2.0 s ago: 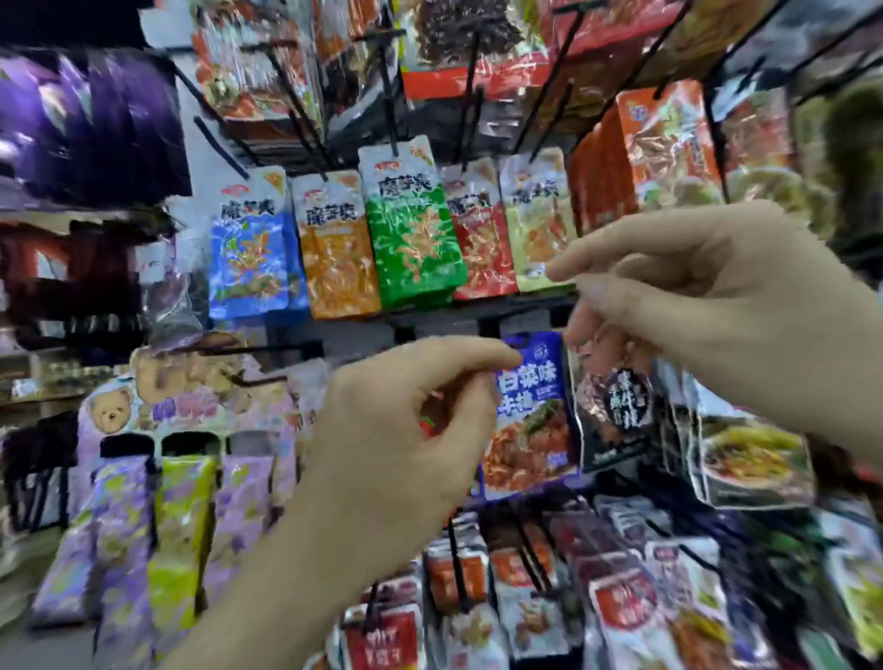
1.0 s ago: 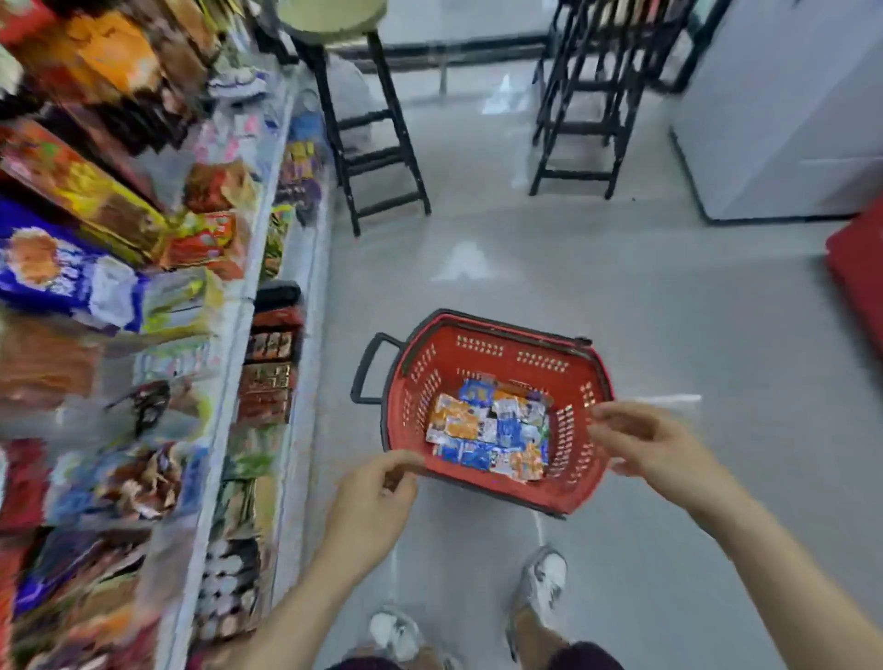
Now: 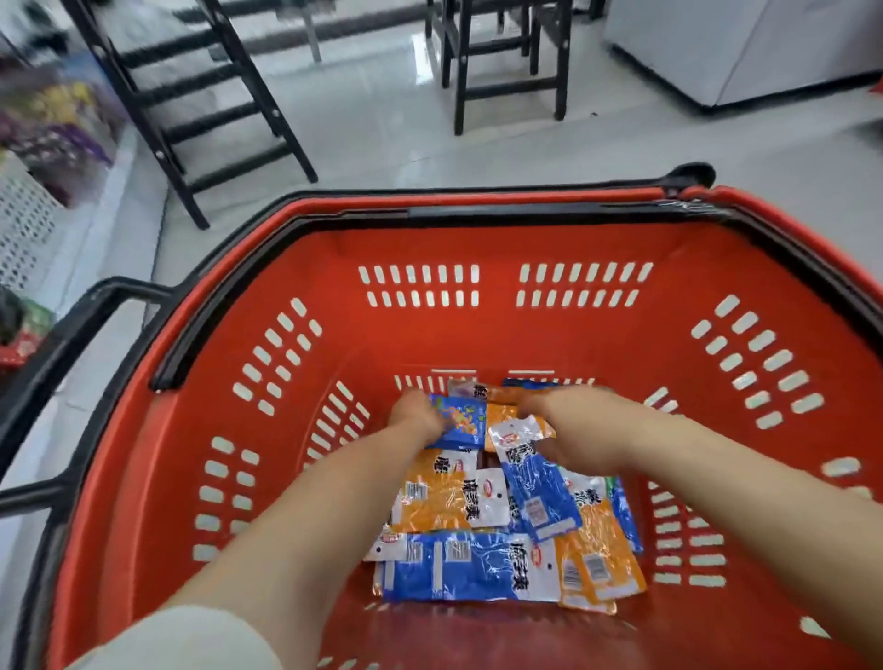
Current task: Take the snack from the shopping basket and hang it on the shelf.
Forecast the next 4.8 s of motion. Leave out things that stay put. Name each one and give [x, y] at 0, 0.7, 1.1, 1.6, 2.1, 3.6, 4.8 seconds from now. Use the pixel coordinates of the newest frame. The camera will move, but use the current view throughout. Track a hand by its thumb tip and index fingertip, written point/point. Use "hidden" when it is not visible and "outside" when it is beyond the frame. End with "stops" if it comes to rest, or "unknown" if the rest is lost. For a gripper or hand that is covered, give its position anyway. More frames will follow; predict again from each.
orange snack packet: hidden [547, 465] [496, 444] [408, 407] [437, 366] hidden hidden
orange snack packet: hidden [527, 430] [539, 429] [482, 349] [485, 303] hidden hidden
green snack packet: hidden [567, 493] [567, 493] [497, 388] [515, 349] hidden hidden
blue snack packet: hidden [603, 403] [632, 403] [622, 404] [600, 399] hidden hidden
blue snack packet: hidden hidden hidden [653, 442] [580, 433] hidden hidden
left hand: [458, 419]/[423, 409] [497, 404]/[513, 393] [548, 472]/[551, 431] [435, 376]/[452, 375] [454, 333]/[460, 328] unknown
right hand: [533, 438]/[510, 403] [597, 393]/[612, 386] [624, 391]/[611, 345] [557, 366]/[580, 398] [535, 353]/[536, 337] unknown

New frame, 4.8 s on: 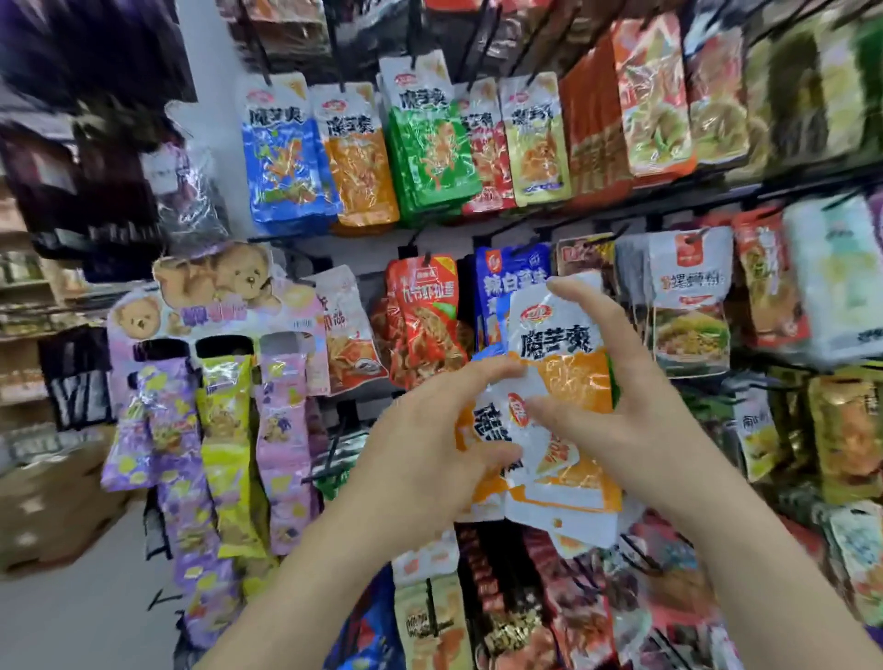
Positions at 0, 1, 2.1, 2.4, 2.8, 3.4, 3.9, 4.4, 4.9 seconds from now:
orange snack packet: [494, 442] [394, 188] [357, 107] [342, 144] [362, 159] [344, 71] [344, 71] [344, 71] hidden
orange snack packet: [566, 384] [465, 113] [422, 104] [427, 113] [448, 121] [421, 109] [409, 51] [391, 166] [363, 141]
green snack packet: hidden [495, 51] hidden hidden hidden [481, 66] [435, 170] [449, 190] [438, 159]
blue snack packet: hidden hidden hidden hidden hidden hidden [494, 46] [442, 54] [432, 15]
left hand: [529, 444]/[539, 361] [378, 76]/[384, 96] [341, 29]/[306, 15] [350, 110]/[325, 65] [363, 131]/[333, 91] [432, 129]/[403, 127] [368, 116]/[389, 53] [396, 153]/[396, 79] [350, 34]/[350, 47]
right hand: [525, 392]/[547, 281] [405, 108]/[418, 81] [378, 98]/[379, 57] [407, 68]/[394, 47] [424, 97]/outside [455, 58]/outside [462, 87]/[431, 87] [409, 126]/[398, 103] [397, 100]/[392, 69]

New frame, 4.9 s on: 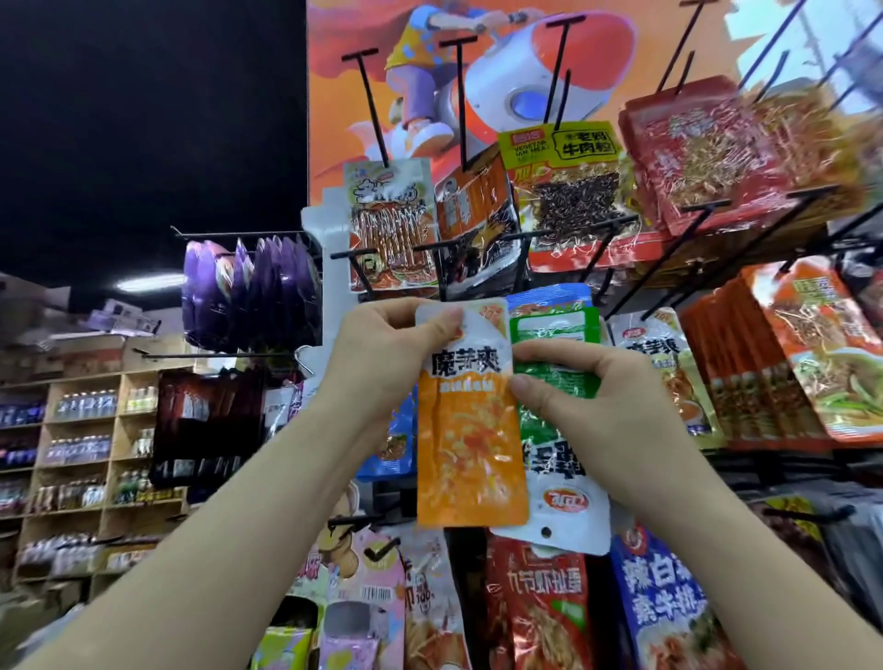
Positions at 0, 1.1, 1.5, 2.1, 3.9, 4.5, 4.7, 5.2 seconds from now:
orange snack packet: [469, 412] [470, 370] [443, 385] [459, 403] [501, 431] stops
green snack packet: [557, 428] [611, 392] [528, 416] [534, 419] [521, 519] [609, 559] [589, 453] [556, 358]
blue snack packet: [549, 298] [638, 257] [515, 296] [539, 303] [594, 426] [682, 441] [687, 397] [658, 352]
blue snack packet: hidden [554, 330] [460, 370] [480, 373] [631, 603] outside [704, 585] [658, 490]
left hand: [462, 312]/[461, 321] [450, 283]/[451, 289] [448, 287]/[436, 288] [432, 380]/[445, 329] [433, 445]/[455, 351] [546, 425]/[549, 425] [535, 335]/[541, 339] [530, 274]/[528, 278]
right hand: [509, 374]/[505, 348] [591, 343]/[605, 287] [489, 372]/[482, 327] [506, 367]/[505, 322] [536, 465]/[540, 459] [618, 509]/[628, 509] [612, 436]/[619, 450] [607, 373]/[599, 380]

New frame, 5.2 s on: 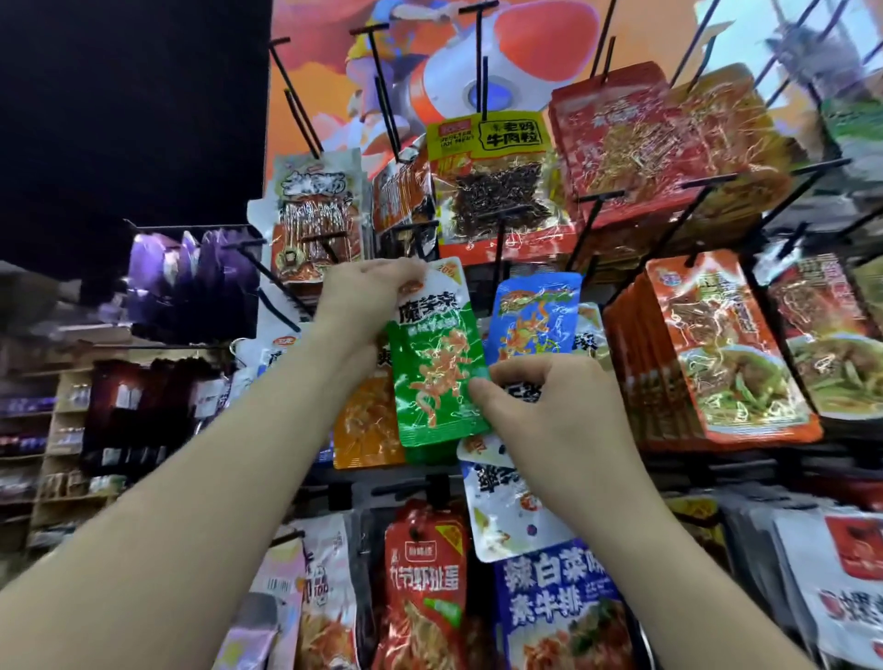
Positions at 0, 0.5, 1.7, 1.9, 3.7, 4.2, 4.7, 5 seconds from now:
green snack packet: [437, 354] [439, 358] [441, 362] [442, 364] [404, 351] stops
blue snack packet: [527, 348] [523, 360] [515, 358] [515, 358] [465, 437] [395, 429] [227, 404] [249, 376]
blue snack packet: [513, 490] [518, 506] [516, 499] [518, 498] [355, 474] [315, 455] [276, 436] [205, 485]
left hand: [426, 267]/[424, 271] [419, 262]/[395, 266] [437, 262]/[420, 269] [427, 277]/[422, 265] [331, 426]/[321, 371] [294, 555]/[314, 546] [209, 299]/[217, 296] [254, 290]/[253, 287]
right hand: [469, 369]/[473, 376] [474, 379]/[477, 405] [472, 381]/[479, 410] [476, 383]/[479, 415] [465, 396]/[466, 390] unknown

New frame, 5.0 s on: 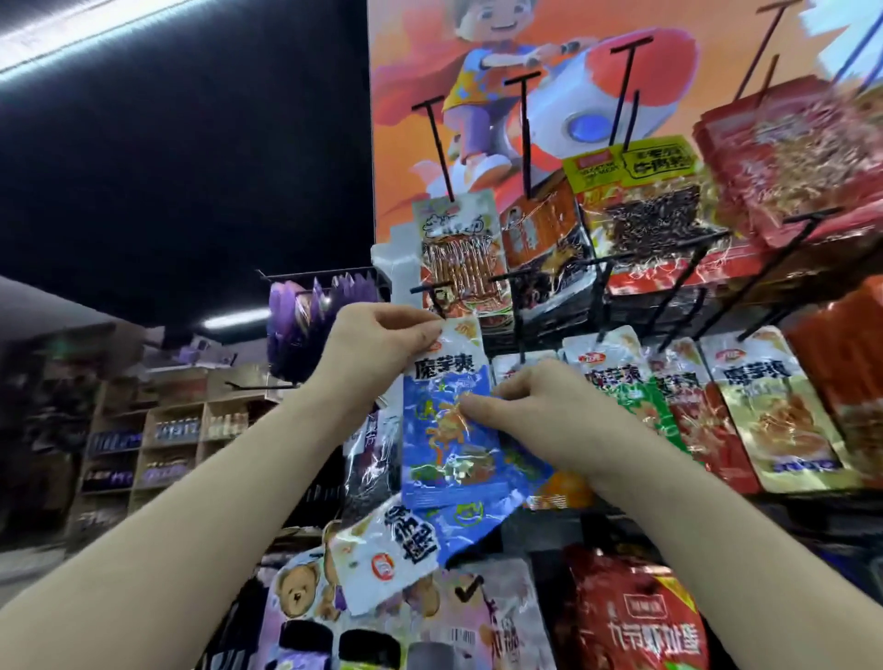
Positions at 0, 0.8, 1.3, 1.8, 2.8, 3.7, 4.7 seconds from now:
blue snack packet: [450, 414] [441, 408] [453, 404] [454, 403] [454, 423] [453, 412] [456, 499]
blue snack packet: [435, 528] [432, 522] [441, 511] [438, 510] [399, 464] [412, 483] [573, 366]
left hand: [438, 330]/[440, 326] [443, 331]/[446, 333] [440, 328]/[444, 329] [459, 324]/[459, 338] [441, 334]/[452, 333] [435, 334]/[428, 322] [420, 353]/[430, 357]
right hand: [453, 397]/[505, 448] [446, 392]/[478, 426] [455, 387]/[473, 423] [455, 386]/[464, 431] [446, 332]/[488, 365] [449, 319]/[498, 351] [615, 338]/[628, 317]

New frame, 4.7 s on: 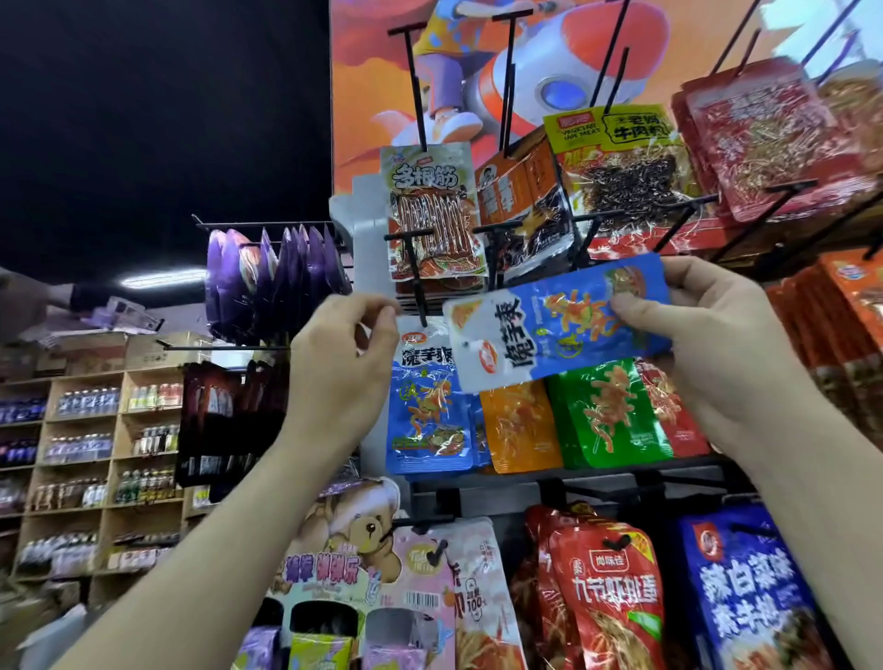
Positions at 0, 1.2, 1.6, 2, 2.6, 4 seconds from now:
blue snack packet: [559, 325] [439, 373] [439, 362] [440, 374] [411, 396] hidden
left hand: [395, 307]/[404, 312] [413, 279]/[412, 283] [411, 282]/[413, 293] [421, 283]/[426, 292] [432, 373]/[413, 304] unknown
right hand: [603, 297]/[620, 274] [431, 276]/[443, 305] [425, 282]/[444, 313] [422, 284]/[434, 260] [426, 374]/[430, 294] unknown

